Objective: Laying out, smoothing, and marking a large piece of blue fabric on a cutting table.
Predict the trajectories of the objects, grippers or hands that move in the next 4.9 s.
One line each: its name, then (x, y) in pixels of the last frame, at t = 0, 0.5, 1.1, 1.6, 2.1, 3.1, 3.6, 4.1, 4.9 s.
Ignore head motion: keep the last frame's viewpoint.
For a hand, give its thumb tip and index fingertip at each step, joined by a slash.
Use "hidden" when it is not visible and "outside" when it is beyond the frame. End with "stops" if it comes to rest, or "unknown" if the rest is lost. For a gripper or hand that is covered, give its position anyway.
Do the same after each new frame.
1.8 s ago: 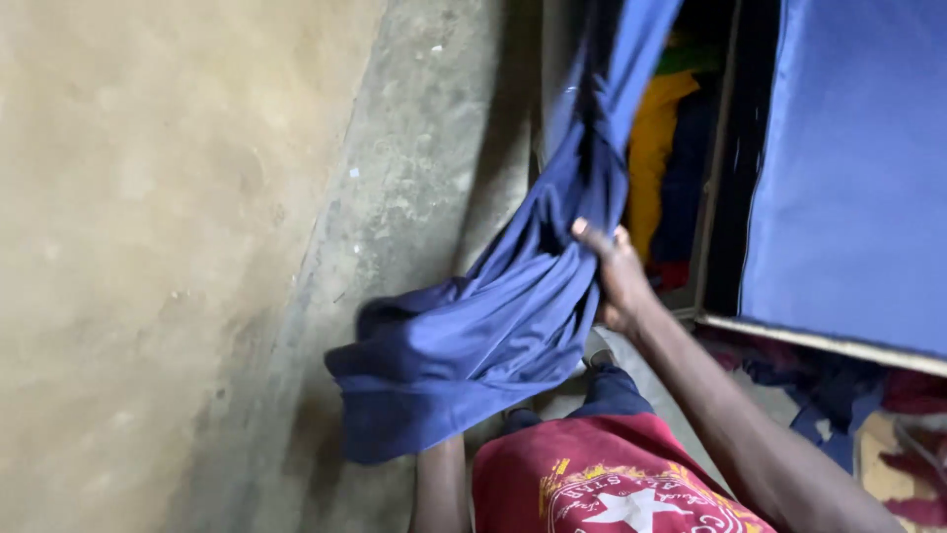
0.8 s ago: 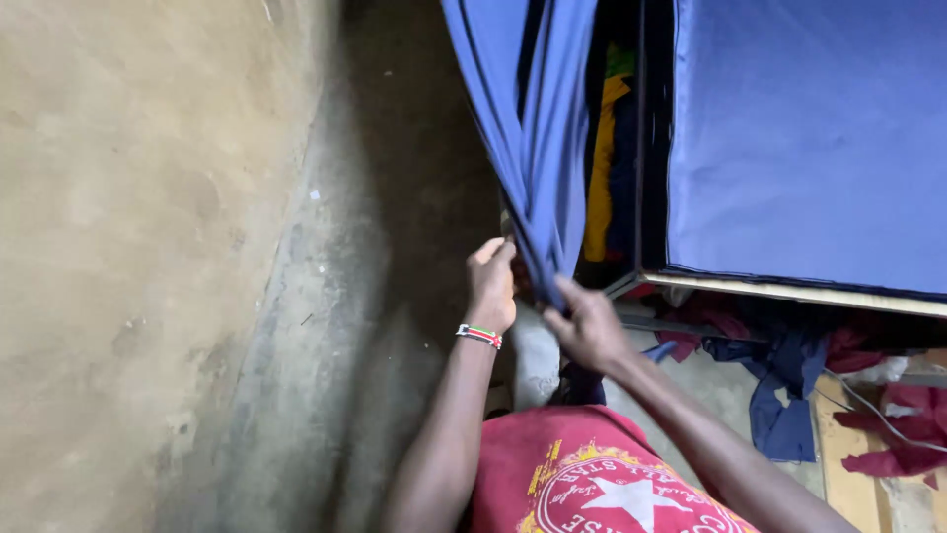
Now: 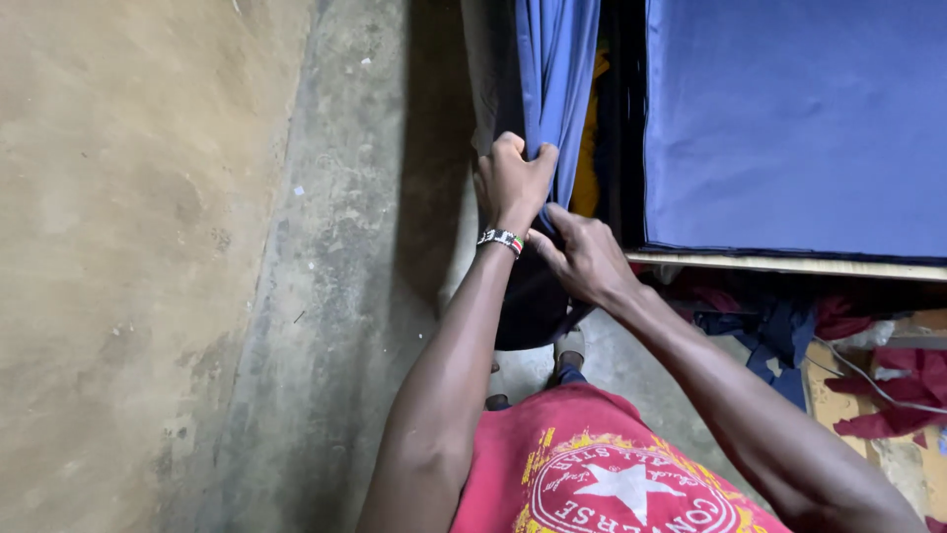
large blue fabric sheet: (553, 96) (536, 117) (507, 159) (510, 185) (476, 187) (507, 186) (525, 176) (533, 170) (522, 181)
left hand: (544, 148)/(530, 158) (547, 238)/(548, 231) (462, 252)/(430, 231) (428, 304)/(433, 303) (508, 232)/(498, 235) (501, 282)/(492, 271) (552, 284)/(536, 276) (526, 275)/(523, 287) (526, 292)/(522, 303)
right hand: (528, 239)/(550, 239) (529, 253)/(541, 258) (595, 211)/(591, 241) (578, 268)/(585, 285) (520, 337)/(527, 340) (544, 269)/(547, 271) (540, 259)/(545, 250) (528, 296)/(538, 288) (525, 314)/(538, 313)

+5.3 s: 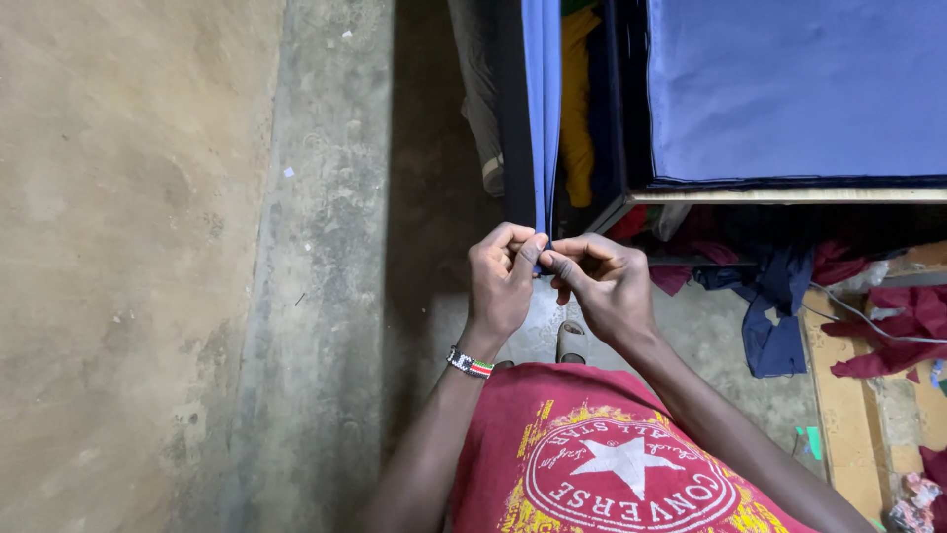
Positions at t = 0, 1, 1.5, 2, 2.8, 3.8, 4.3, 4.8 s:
large blue fabric sheet: (536, 111) (550, 92) (554, 86) (573, 58) (582, 57) outside outside outside
left hand: (537, 234)/(540, 247) (549, 237)/(556, 255) (571, 218)/(569, 233) (565, 199)/(554, 202) (605, 158)/(590, 178) unknown
right hand: (545, 256)/(549, 248) (558, 257)/(555, 248) (589, 210)/(568, 195) (577, 178)/(579, 185) (577, 200)/(586, 152) (600, 47)/(521, 90) (589, 62)/(571, 82) outside

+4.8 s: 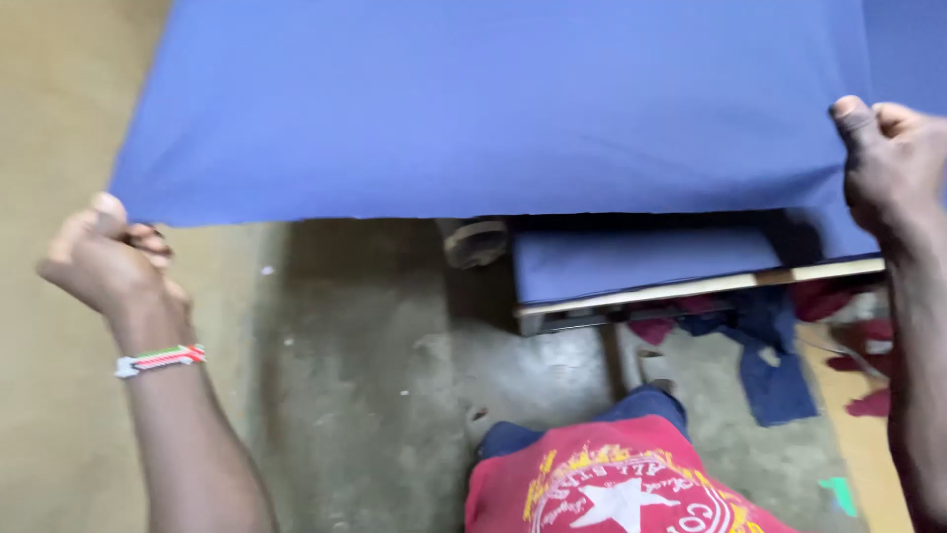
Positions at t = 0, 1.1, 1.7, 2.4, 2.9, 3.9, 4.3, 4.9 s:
large blue fabric sheet: (496, 96) (736, 84) (736, 85) (750, 115) (776, 123) (784, 137) stops
left hand: (117, 220)/(107, 228) (467, 247)/(472, 261) (468, 256)/(463, 264) (479, 274)/(476, 286) (494, 279)/(495, 292) (501, 281)/(506, 294) (504, 281)/(510, 295) (769, 150)/(719, 119)
right hand: (838, 99)/(867, 154) outside outside outside outside outside outside outside

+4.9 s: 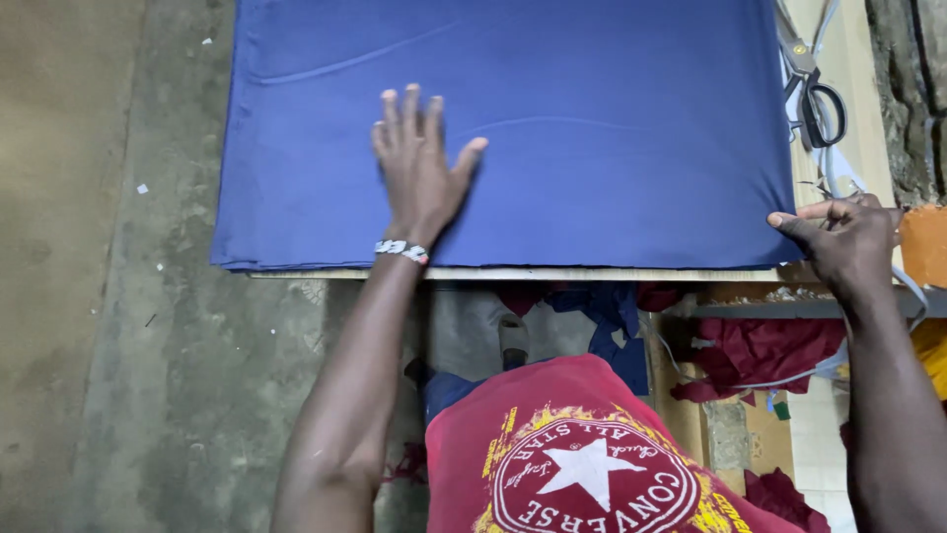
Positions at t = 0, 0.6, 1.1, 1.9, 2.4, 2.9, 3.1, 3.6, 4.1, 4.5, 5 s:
large blue fabric sheet: (511, 126) (500, 99) (506, 80) (469, 76) (476, 56) (502, 82) (511, 84) (475, 42) outside (527, 6) (514, 7)
left hand: (475, 142)/(433, 100) (527, 157)/(481, 103) (528, 152)/(481, 101) (251, 136)/(221, 128) (250, 148)/(239, 179) (293, 116)/(237, 84) (529, 103)/(503, 54) (792, 101)/(765, 48) (796, 109)/(776, 40) (794, 108)/(777, 38) (789, 106)/(778, 35)
right hand: (774, 217)/(798, 218) (797, 242)/(813, 246) (627, 146)/(667, 89) unknown

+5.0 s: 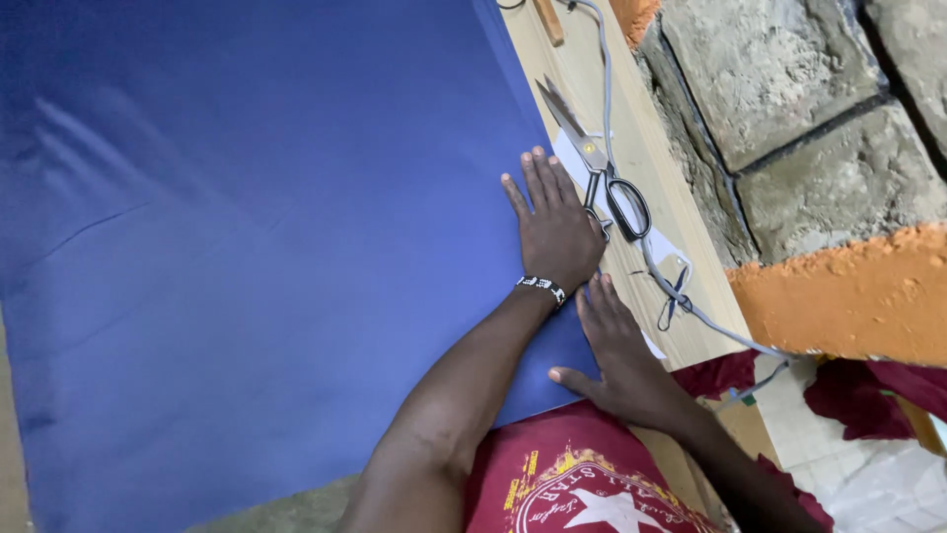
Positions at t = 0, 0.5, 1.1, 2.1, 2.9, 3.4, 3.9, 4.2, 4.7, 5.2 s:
large blue fabric sheet: (274, 222) (268, 186) (258, 141) (235, 36) outside outside (258, 6) (239, 60) (259, 106) (255, 184)
left hand: (587, 220)/(553, 159) (602, 218)/(566, 189) (511, 59)/(506, 75) outside outside outside outside outside (529, 70)/(470, 28) (540, 93)/(489, 40)
right hand: (548, 373)/(575, 295) (448, 156)/(457, 88) (472, 120)/(493, 64) outside outside outside outside outside outside (463, 210)/(474, 147)

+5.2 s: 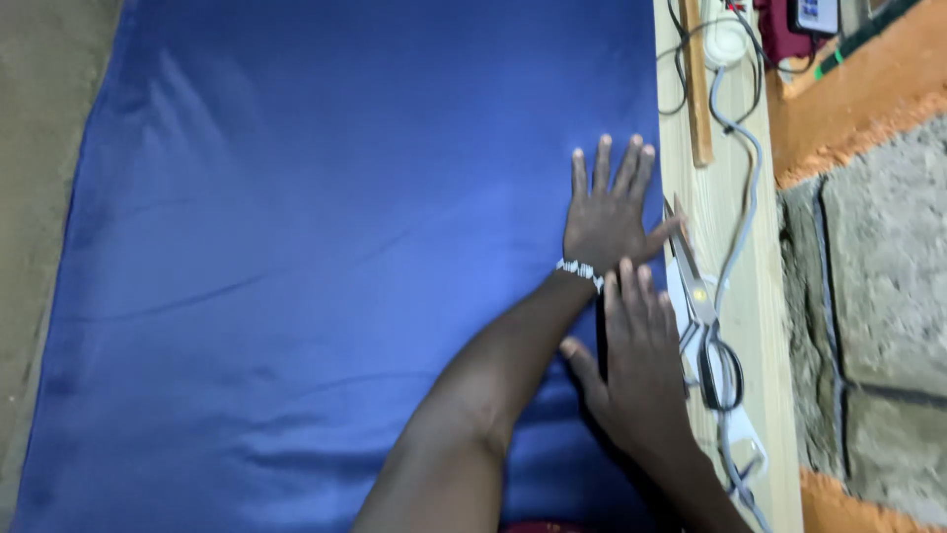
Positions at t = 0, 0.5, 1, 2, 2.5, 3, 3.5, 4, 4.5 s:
large blue fabric sheet: (363, 222) (383, 245) (396, 253) (403, 243) (456, 270) (465, 275) (414, 283) (349, 289) (349, 289)
left hand: (684, 218)/(651, 145) (634, 314)/(616, 254) (604, 386)/(585, 316) (597, 375)/(578, 309) (313, 404)/(270, 350) (123, 507)/(75, 458) outside/(56, 519) outside outside
right hand: (572, 335)/(608, 272) (571, 404)/(628, 349) (583, 403)/(629, 349) (562, 453)/(619, 394) unknown

